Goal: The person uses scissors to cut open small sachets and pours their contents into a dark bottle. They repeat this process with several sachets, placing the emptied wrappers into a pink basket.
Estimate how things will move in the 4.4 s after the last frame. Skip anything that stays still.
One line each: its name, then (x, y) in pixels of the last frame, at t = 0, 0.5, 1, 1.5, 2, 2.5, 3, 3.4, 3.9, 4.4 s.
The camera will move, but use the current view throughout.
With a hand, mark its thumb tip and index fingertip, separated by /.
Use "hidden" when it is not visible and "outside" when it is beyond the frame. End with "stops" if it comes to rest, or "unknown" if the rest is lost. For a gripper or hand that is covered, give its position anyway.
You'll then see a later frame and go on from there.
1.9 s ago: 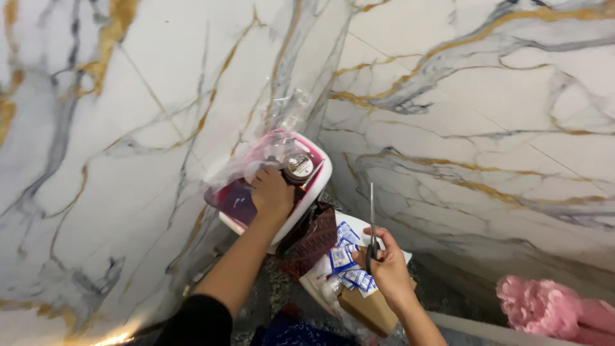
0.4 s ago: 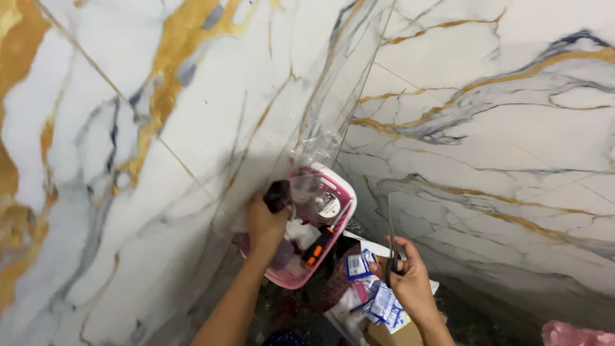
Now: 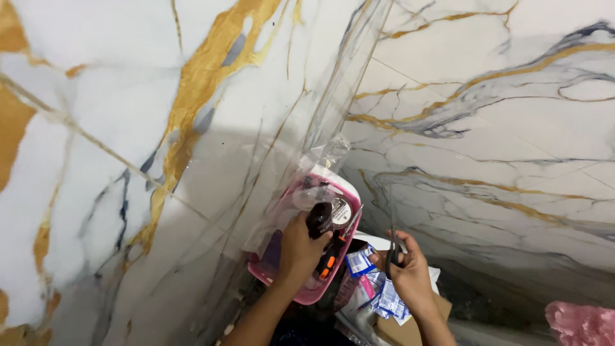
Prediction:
black-handled scissors: (393, 242) (423, 250) (468, 278) (450, 262) (462, 281) (526, 316) (530, 312) (519, 309) (525, 319) (560, 338)
dark bottle: (319, 218) (340, 238) (340, 235) (350, 248) (349, 258) stops
blue and white sachet: (360, 260) (387, 269) (426, 298) (412, 290) (435, 300) (485, 322) (498, 331) (475, 335) (476, 328) (485, 338)
left hand: (329, 236)/(314, 215) (335, 251)/(336, 231) (328, 249)/(338, 226) (349, 269)/(344, 224) (431, 307)/(427, 299) (474, 322)/(472, 317) outside/(508, 331) (479, 333)/(475, 320) (479, 329)/(473, 330) (489, 331)/(482, 327)
right hand: (374, 257)/(386, 234) (400, 267)/(413, 243) (444, 296)/(455, 270) (431, 284)/(444, 253) (448, 311)/(462, 263) (500, 337)/(529, 293) (509, 330)/(537, 297) (495, 335)/(523, 295) (492, 341)/(528, 296) outside/(585, 317)

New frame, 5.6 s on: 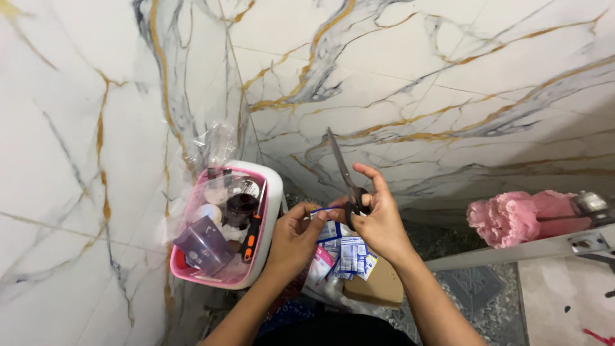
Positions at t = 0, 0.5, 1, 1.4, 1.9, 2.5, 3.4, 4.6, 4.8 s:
black-handled scissors: (349, 184) (337, 178) (344, 189) (368, 273) (367, 293) (360, 297) (385, 276) (379, 271) (379, 271)
blue and white sachet: (326, 210) (312, 212) (319, 219) (338, 234) (351, 261) (346, 269) (317, 248) (244, 225) (250, 219)
left hand: (324, 214)/(327, 218) (317, 214)/(318, 211) (324, 213)/(329, 212) (344, 229)/(349, 232) (357, 255)/(361, 261) (354, 259)/(359, 263) (319, 239)/(326, 241) (244, 216)/(250, 216) (252, 211)/(256, 211)
right hand: (338, 213)/(354, 169) (332, 203)/(341, 174) (331, 215)/(344, 188) (360, 292)/(357, 269) (362, 296)/(359, 297) (358, 306)/(354, 305) (374, 274)/(378, 261) (339, 239)/(341, 232) (300, 227)/(295, 227)

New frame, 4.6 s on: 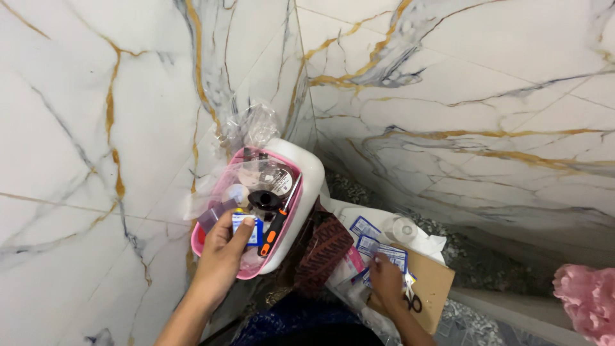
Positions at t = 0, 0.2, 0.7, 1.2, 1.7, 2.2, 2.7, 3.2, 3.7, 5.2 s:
blue and white sachet: (247, 229) (256, 223) (262, 234) (282, 236) (288, 191) (281, 187) stops
left hand: (249, 219)/(258, 218) (259, 215)/(266, 214) (257, 235)/(260, 228) (254, 238)/(262, 204) (252, 186)/(256, 172) (263, 186)/(265, 174) (258, 188)/(260, 181) stops
right hand: (368, 256)/(373, 247) (318, 239)/(315, 234) (280, 224)/(258, 221) (294, 239)/(273, 233) (286, 195)/(283, 190) (282, 193)/(282, 183) stops

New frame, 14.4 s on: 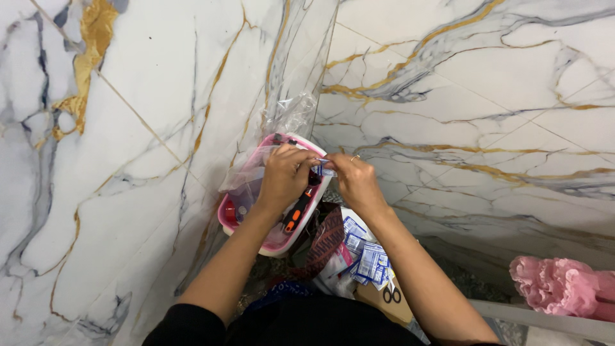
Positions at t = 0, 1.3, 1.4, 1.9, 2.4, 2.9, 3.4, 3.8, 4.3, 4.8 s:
blue and white sachet: (324, 166) (320, 162) (321, 163) (319, 152) (307, 155) (304, 160) (303, 160) (304, 155) (311, 157) (311, 156)
left hand: (313, 160)/(315, 157) (312, 156)/(313, 156) (313, 156)/(314, 156) (308, 151)/(308, 153) (298, 157)/(301, 160) (294, 163)/(299, 166) (292, 165)/(299, 167) (294, 160)/(301, 160) (302, 162)/(309, 164) (301, 162)/(309, 162)
right hand: (333, 164)/(327, 157) (323, 155)/(323, 150) (325, 155)/(323, 153) (313, 197)/(323, 170) (303, 187)/(315, 169) (303, 187)/(310, 161) (302, 193)/(317, 181) (310, 189)/(316, 166) (327, 176)/(331, 162) (330, 170)/(337, 164)

